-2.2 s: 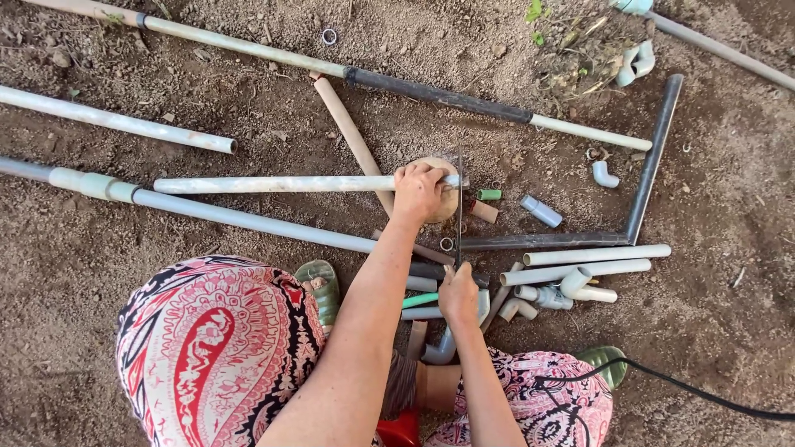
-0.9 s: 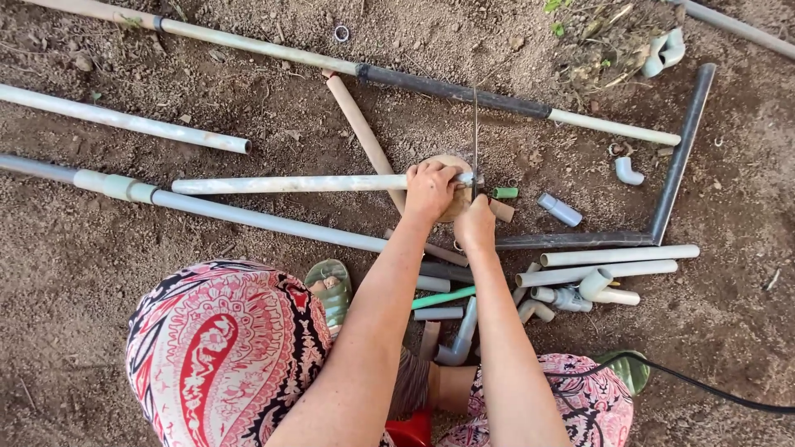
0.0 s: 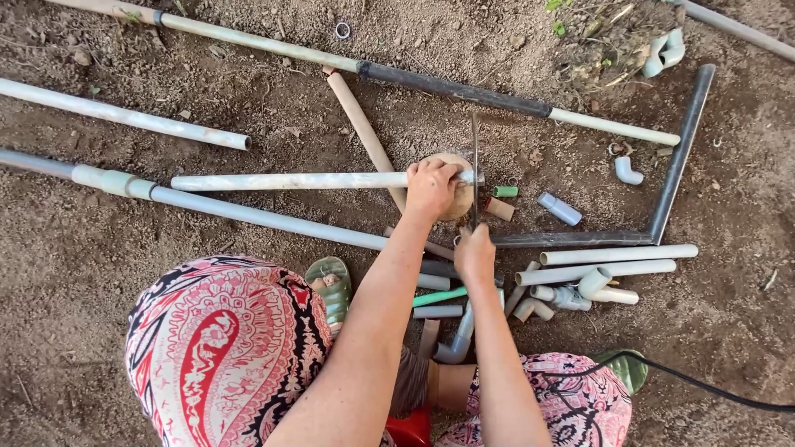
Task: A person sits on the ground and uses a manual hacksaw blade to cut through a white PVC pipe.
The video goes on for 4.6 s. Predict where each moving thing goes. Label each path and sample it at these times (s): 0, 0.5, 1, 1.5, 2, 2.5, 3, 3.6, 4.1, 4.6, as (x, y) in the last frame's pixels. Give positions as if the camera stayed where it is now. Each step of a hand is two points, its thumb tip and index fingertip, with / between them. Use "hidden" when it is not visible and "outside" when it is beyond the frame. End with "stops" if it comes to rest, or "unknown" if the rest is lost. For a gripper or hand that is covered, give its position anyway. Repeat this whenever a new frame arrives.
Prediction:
hacksaw blade with black handle: (476, 179) (473, 190) (503, 219) (497, 214) (477, 205) (476, 187) (476, 160) (476, 163) (476, 177) (476, 171)
right hand: (465, 230)/(475, 232) (457, 242)/(465, 246) (505, 277)/(485, 280) (495, 262)/(504, 248) (483, 252)/(484, 240) (483, 233)/(483, 222) (475, 209)/(481, 197) (475, 208)/(480, 197) (472, 220)/(478, 207) (472, 218)/(480, 205)

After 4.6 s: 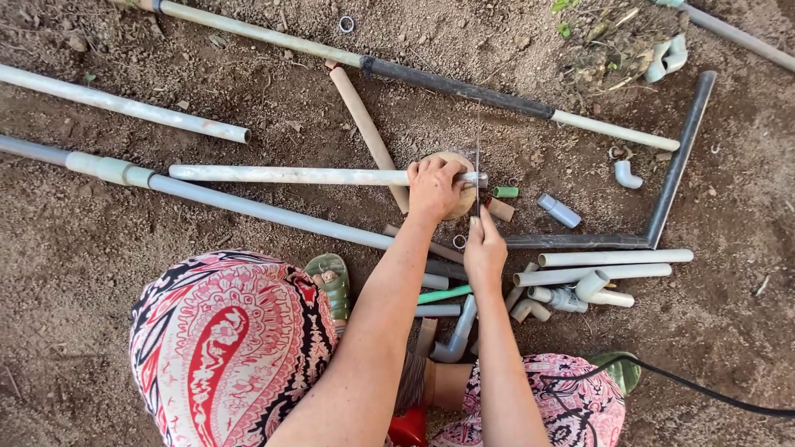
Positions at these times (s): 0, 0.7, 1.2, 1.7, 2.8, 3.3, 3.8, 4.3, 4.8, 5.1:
hacksaw blade with black handle: (478, 171) (478, 210) (478, 158) (478, 211) (477, 210) (478, 164) (476, 204) (477, 160) (476, 203) (477, 200)
right hand: (473, 218)/(481, 206) (478, 254)/(482, 239) (476, 204)/(481, 191) (477, 255)/(483, 238) (476, 257)/(483, 238) (472, 212)/(480, 197) (472, 255)/(479, 237) (471, 209)/(481, 195) (469, 249)/(478, 232) (470, 247)/(480, 229)

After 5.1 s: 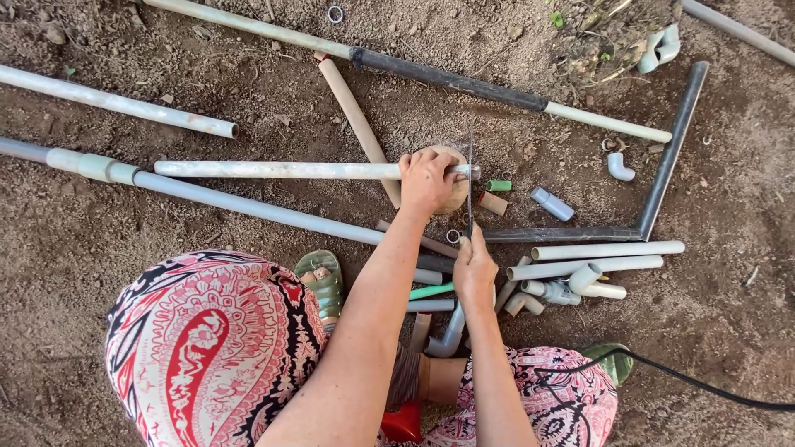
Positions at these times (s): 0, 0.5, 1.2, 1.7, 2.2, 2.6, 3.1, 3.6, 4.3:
hacksaw blade with black handle: (471, 191) (471, 158) (470, 176) (470, 170) (470, 194) (471, 160) (469, 201) stops
right hand: (464, 239)/(474, 221) (465, 207)/(476, 192) (463, 225)/(473, 207) (462, 217)/(472, 199) (462, 242)/(473, 221) (462, 207)/(472, 189) (459, 247)/(470, 228) stops

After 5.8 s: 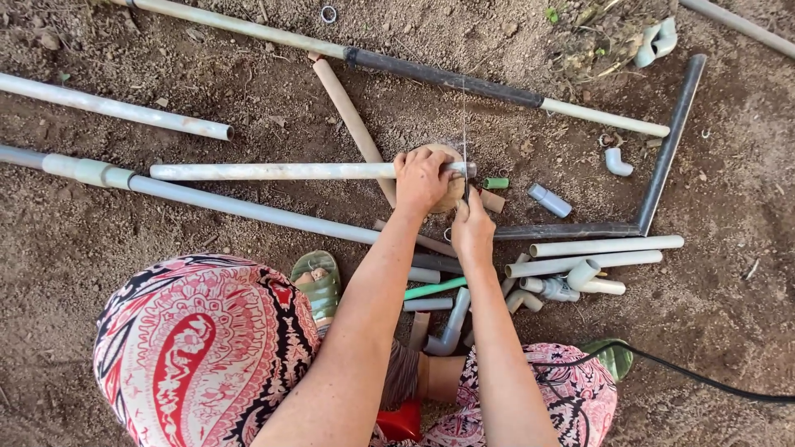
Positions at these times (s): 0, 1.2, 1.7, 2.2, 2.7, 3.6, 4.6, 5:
hacksaw blade with black handle: (466, 154) (462, 201) (464, 166) (462, 180) (464, 165) (459, 203) (457, 201) (459, 161)
right hand: (459, 203)/(468, 186) (453, 246)/(465, 229) (454, 212)/(463, 195) (451, 225)/(463, 208) (462, 211)/(464, 205) (455, 252)/(465, 232) (455, 251)/(464, 232) (458, 210)/(466, 193)

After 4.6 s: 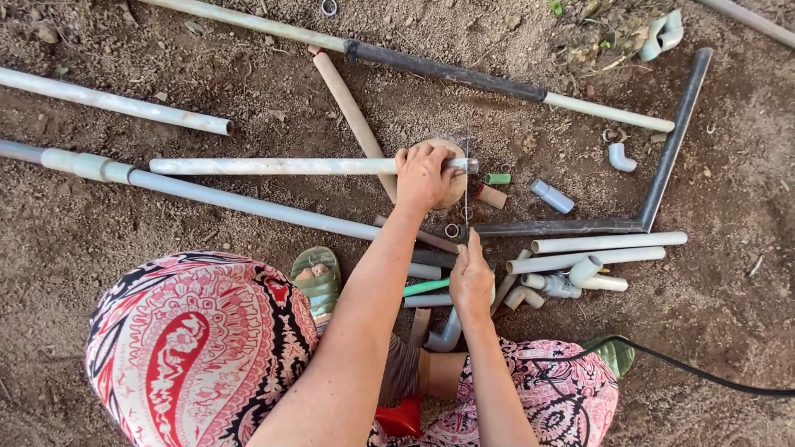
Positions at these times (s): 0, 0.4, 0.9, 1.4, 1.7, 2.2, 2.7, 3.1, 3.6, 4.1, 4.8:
hacksaw blade with black handle: (467, 197) (470, 157) (470, 177) (470, 185) (469, 158) (473, 196) (481, 160) (521, 188) (485, 221) (476, 225) (479, 159)
right hand: (463, 249)/(473, 229) (468, 206)/(476, 190) (462, 227)/(474, 209) (463, 232)/(473, 214) (464, 213)/(471, 194) (471, 247)/(479, 229) (482, 210)/(477, 201) (493, 259)/(495, 247) (488, 270)/(488, 254) (483, 272)/(483, 258) (483, 209)/(486, 198)

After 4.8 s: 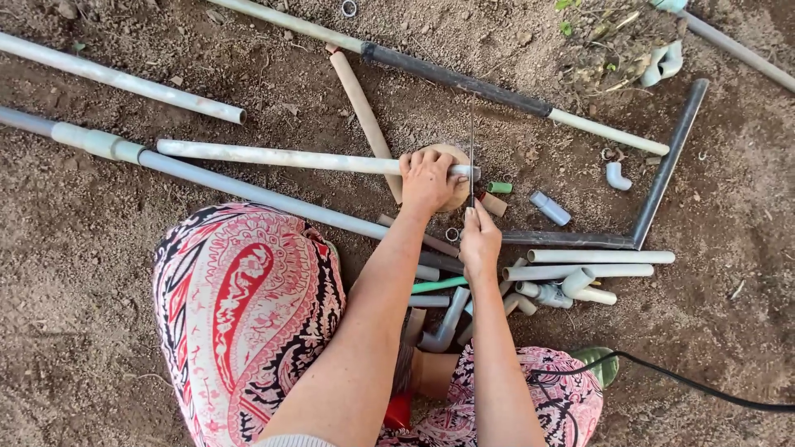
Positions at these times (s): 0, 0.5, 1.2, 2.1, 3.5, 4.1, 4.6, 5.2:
hacksaw blade with black handle: (472, 166) (471, 207) (472, 194) (472, 171) (469, 219) (472, 157) (470, 218) (471, 153)
right hand: (475, 212)/(477, 203) (474, 253)/(478, 241) (469, 239)/(474, 226) (467, 214)/(473, 203) (468, 267)/(473, 253) (468, 196)/(476, 187) (467, 263)/(473, 250) (465, 196)/(470, 185)

